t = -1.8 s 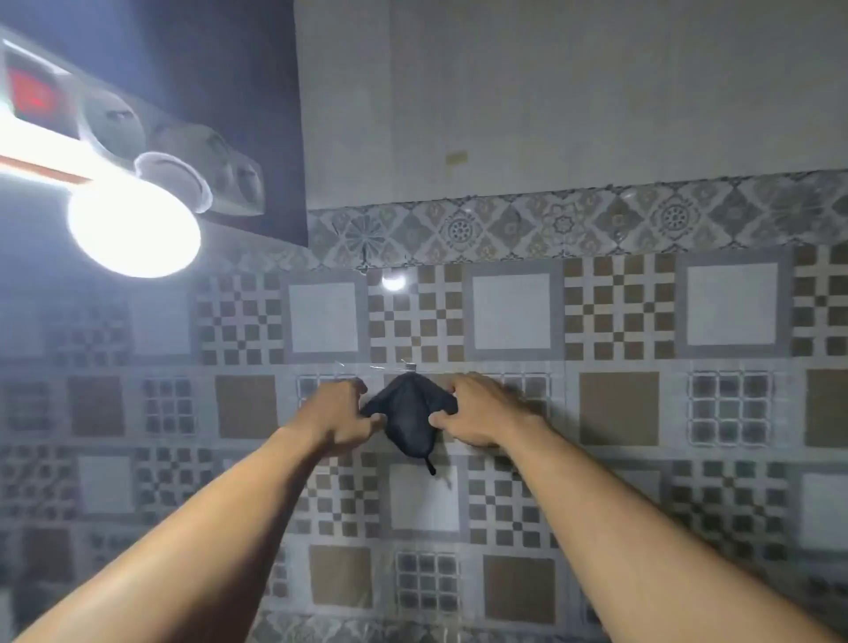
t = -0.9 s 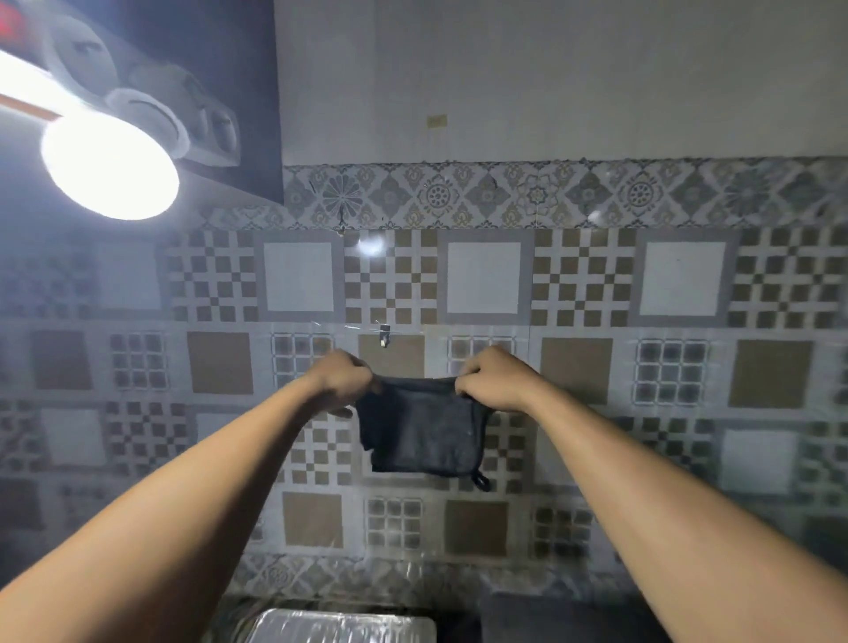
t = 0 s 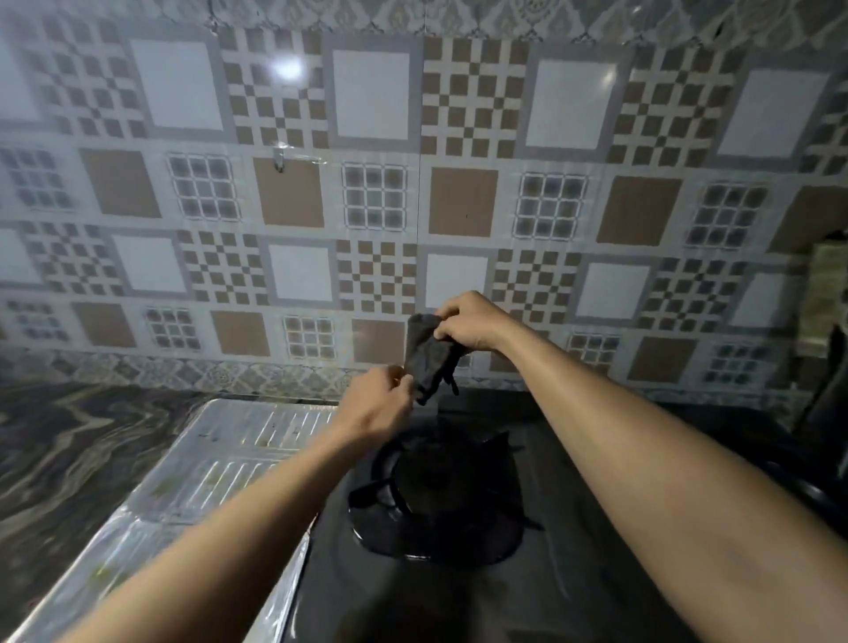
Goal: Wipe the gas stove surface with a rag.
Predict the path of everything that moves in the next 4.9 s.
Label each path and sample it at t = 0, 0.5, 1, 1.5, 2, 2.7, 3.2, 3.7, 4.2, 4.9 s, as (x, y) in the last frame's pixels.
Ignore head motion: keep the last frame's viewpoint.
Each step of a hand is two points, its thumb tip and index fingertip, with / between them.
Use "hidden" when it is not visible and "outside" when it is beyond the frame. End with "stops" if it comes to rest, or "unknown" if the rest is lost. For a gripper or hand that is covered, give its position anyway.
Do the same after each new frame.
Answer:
dark grey rag with red patch: (432, 355) (392, 393) (400, 405) (463, 397) (561, 403) (559, 427) (532, 465) (634, 455) (624, 492) (675, 549)
left hand: (410, 377)/(409, 395) (460, 451)/(419, 415) (453, 450)/(413, 414) (490, 445)/(458, 403) (516, 462)/(493, 413) (511, 474)/(497, 428) (514, 474)/(502, 431) (517, 481)/(505, 439) (509, 488)/(501, 444) (511, 490)/(504, 448)
right hand: (441, 336)/(441, 336) (428, 374)/(406, 390) (392, 397)/(369, 392) (468, 393)/(444, 384) (560, 403)/(557, 383) (561, 435)/(553, 412) (537, 469)/(528, 454) (633, 468)/(636, 450) (625, 496)/(622, 485) (681, 564)/(682, 534)

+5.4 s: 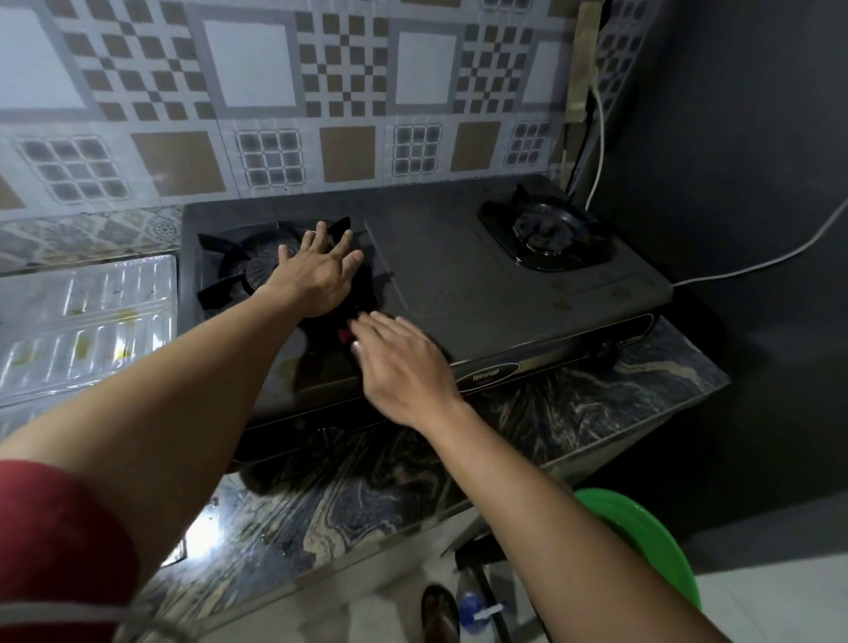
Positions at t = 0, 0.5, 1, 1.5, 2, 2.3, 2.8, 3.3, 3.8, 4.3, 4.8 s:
dark grey rag with red patch: (355, 337) (478, 293) (517, 280) (587, 280) (632, 259) (624, 241) (593, 211) (536, 184) (486, 180) (453, 193) (407, 195)
left hand: (356, 256)/(346, 230) (368, 255)/(353, 227) (504, 287)/(486, 251) (513, 290)/(491, 257) (504, 274)/(481, 243) (486, 263)/(465, 236) (484, 252)/(452, 228) (486, 248)/(456, 223) (461, 251)/(431, 225) (455, 251)/(433, 219) (448, 247)/(422, 216)
right hand: (360, 343)/(355, 319) (478, 302)/(479, 276) (522, 284)/(521, 265) (592, 283)/(591, 270) (636, 261)/(632, 253) (628, 238)/(619, 231) (581, 201)/(572, 195) (539, 179)/(527, 166) (491, 177)/(483, 166) (465, 200)/(438, 189) (414, 197)/(391, 184)

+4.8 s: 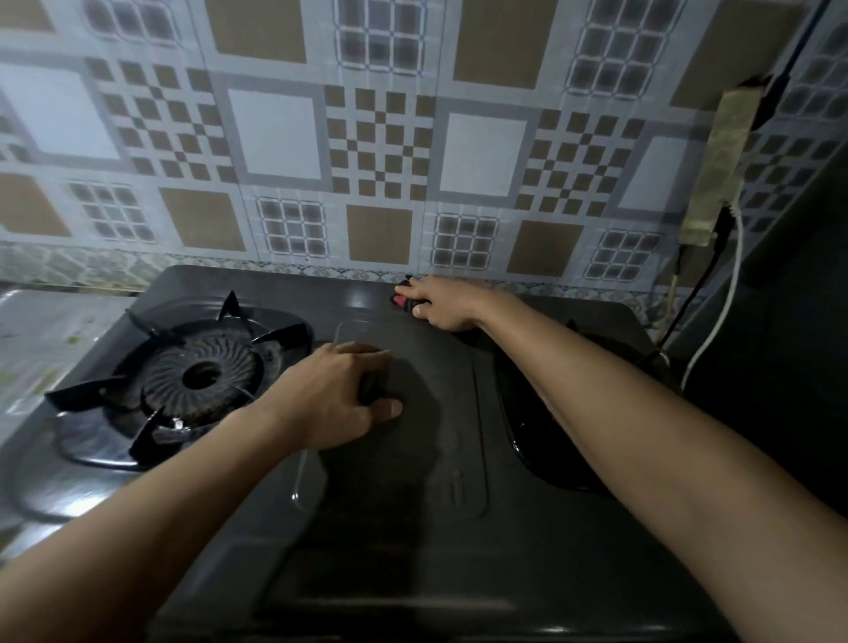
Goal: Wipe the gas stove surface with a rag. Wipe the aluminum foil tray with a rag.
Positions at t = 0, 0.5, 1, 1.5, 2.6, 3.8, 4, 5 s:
dark grey rag with red patch: (412, 301) (401, 344) (288, 463) (175, 512) outside outside outside outside
left hand: (402, 404)/(395, 344) (325, 381)/(335, 363) (249, 394)/(264, 343) (209, 402)/(235, 332) (157, 417)/(209, 362) outside outside outside
right hand: (417, 307)/(398, 284) (405, 341)/(374, 323) (280, 483)/(297, 433) (161, 528)/(201, 479) outside outside outside outside

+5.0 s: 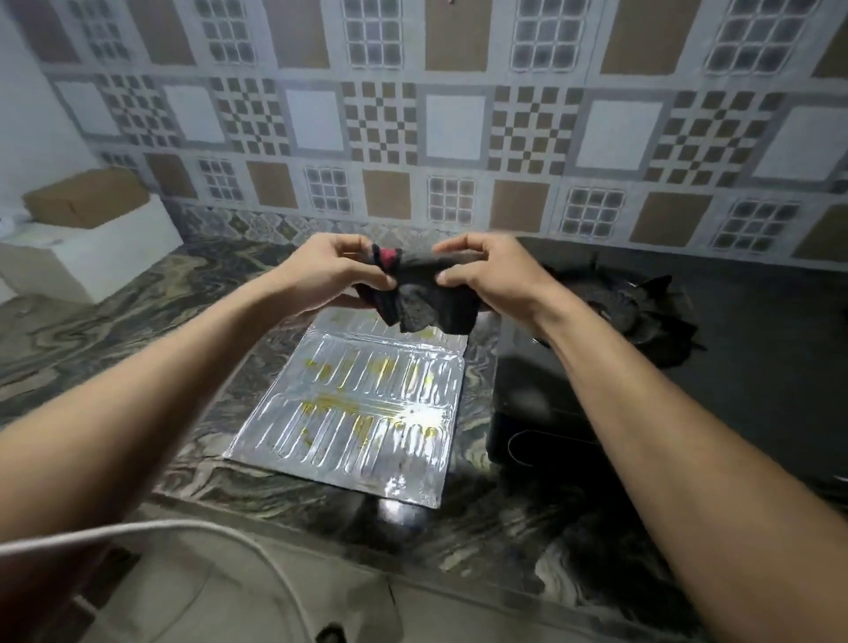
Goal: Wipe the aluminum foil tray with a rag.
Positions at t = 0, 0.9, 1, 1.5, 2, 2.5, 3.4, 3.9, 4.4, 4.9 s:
dark grey rag with red patch: (424, 290) (360, 310) (356, 312) (355, 290) (368, 279) (441, 282) (347, 304) (402, 309) (429, 311) (431, 338)
left hand: (385, 291)/(388, 269) (347, 314)/(343, 312) (330, 305)/(338, 299) (330, 300)/(358, 264) (331, 302)/(356, 263) (331, 304)/(359, 260) (331, 303)/(357, 262) (338, 303)/(357, 267) (319, 332)/(346, 288) (319, 333)/(346, 287)
right hand: (441, 281)/(434, 257) (349, 297)/(351, 288) (348, 292)/(348, 284) (353, 265)/(354, 254) (361, 275)/(371, 263) (433, 276)/(449, 268) (340, 312)/(342, 296) (399, 312)/(405, 294) (423, 321)/(431, 298) (433, 329)/(431, 335)

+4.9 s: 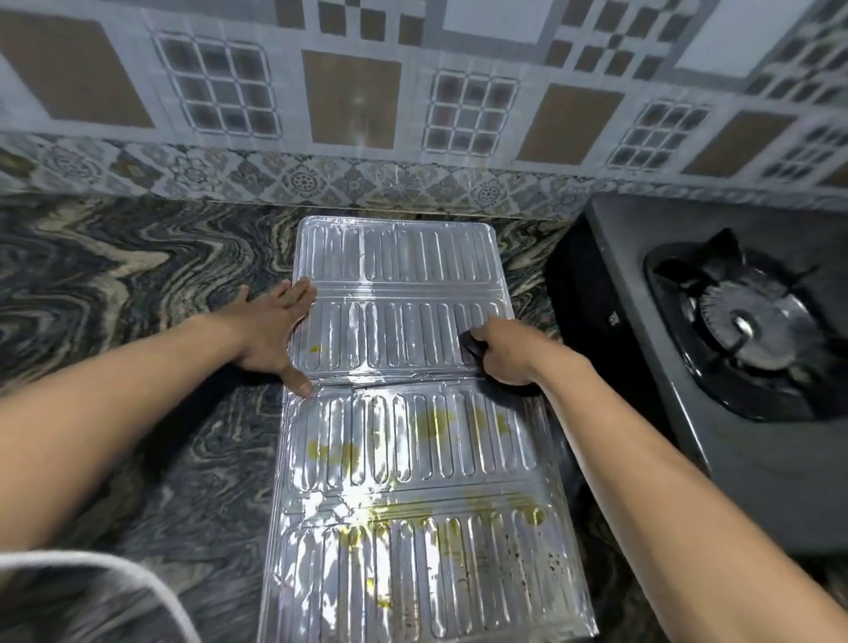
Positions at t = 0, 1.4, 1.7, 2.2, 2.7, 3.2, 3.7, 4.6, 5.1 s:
dark grey rag with red patch: (490, 363) (346, 376) (392, 394) (354, 427) (361, 448) (458, 391) (492, 412) (359, 442) (392, 480)
left hand: (315, 396)/(313, 285) (292, 401)/(299, 284) (293, 402)/(296, 284) (294, 398)/(319, 305) (297, 396)/(320, 303) (296, 396)/(317, 302) (301, 399)/(323, 322) (296, 396)/(319, 321) (295, 394)/(313, 320)
right hand: (496, 353)/(483, 354) (354, 401)/(313, 367) (404, 434)/(372, 372) (360, 480)/(324, 429) (372, 501)/(335, 454) (458, 426)/(446, 366) (479, 454)/(480, 392) (338, 493)/(327, 421) (400, 541)/(358, 472)

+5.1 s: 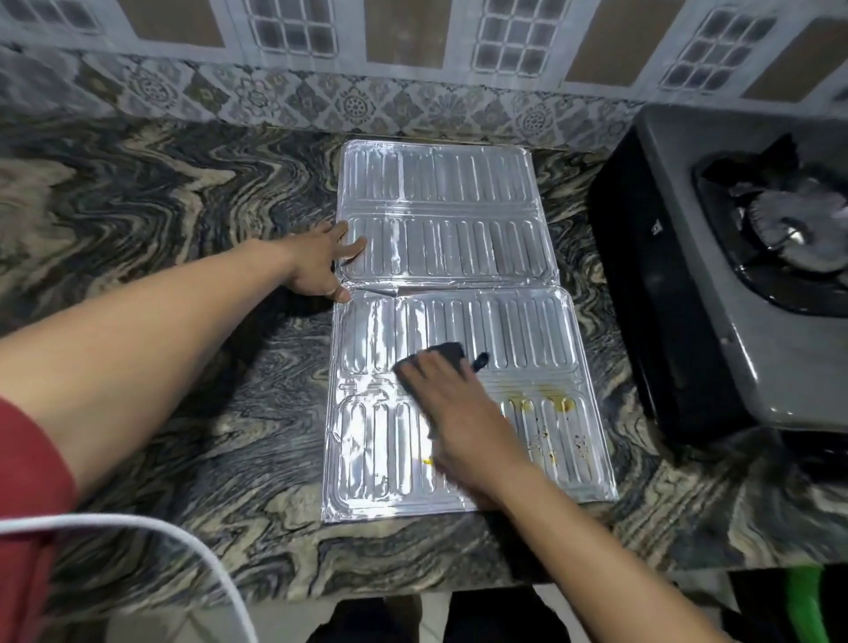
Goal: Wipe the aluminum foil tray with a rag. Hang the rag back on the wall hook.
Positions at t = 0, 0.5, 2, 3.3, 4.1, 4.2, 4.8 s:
dark grey rag with red patch: (435, 366) (543, 365) (587, 439) outside outside outside outside
left hand: (346, 297)/(362, 233) (370, 385)/(385, 310) (347, 373)/(386, 313) outside/(843, 242) outside outside outside
right hand: (440, 421)/(405, 353) (526, 396)/(525, 337) (581, 462)/(572, 414) outside outside outside outside

